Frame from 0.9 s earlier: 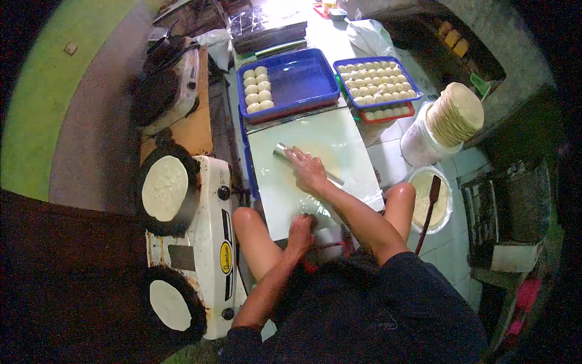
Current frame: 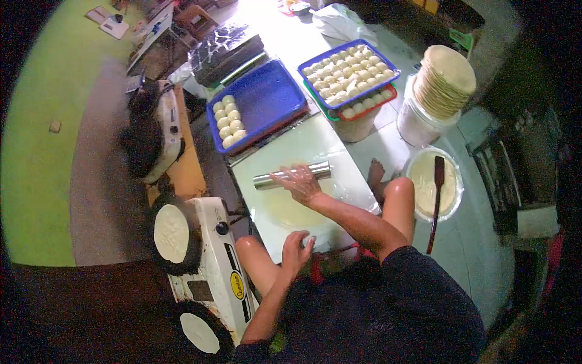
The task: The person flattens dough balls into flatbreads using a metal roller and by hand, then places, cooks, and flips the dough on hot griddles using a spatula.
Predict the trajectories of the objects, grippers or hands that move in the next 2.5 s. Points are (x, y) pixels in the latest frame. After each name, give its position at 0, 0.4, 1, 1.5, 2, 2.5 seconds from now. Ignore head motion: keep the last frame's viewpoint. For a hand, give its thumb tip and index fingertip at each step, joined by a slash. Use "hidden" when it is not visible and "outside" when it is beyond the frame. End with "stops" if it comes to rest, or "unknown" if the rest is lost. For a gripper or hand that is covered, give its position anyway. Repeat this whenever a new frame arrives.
metal rolling pin: (292, 176) (274, 146) stops
long dark wooden spatula: (436, 202) (436, 202) (442, 183) (195, 263) (166, 244) (177, 244)
round bubbly flatbread: (171, 234) (171, 234) (171, 234) (171, 234) (156, 238) (170, 232)
left hand: (309, 239)/(306, 235) (308, 182)/(291, 164) (277, 214)/(255, 200) (257, 256)/(236, 245) (242, 280)/(228, 275) (173, 247)/(166, 246)
right hand: (289, 182)/(272, 173) (364, 147)/(371, 124) (438, 220)/(445, 211) (232, 257)/(217, 251) (171, 245)/(166, 239) (210, 238)/(201, 234)

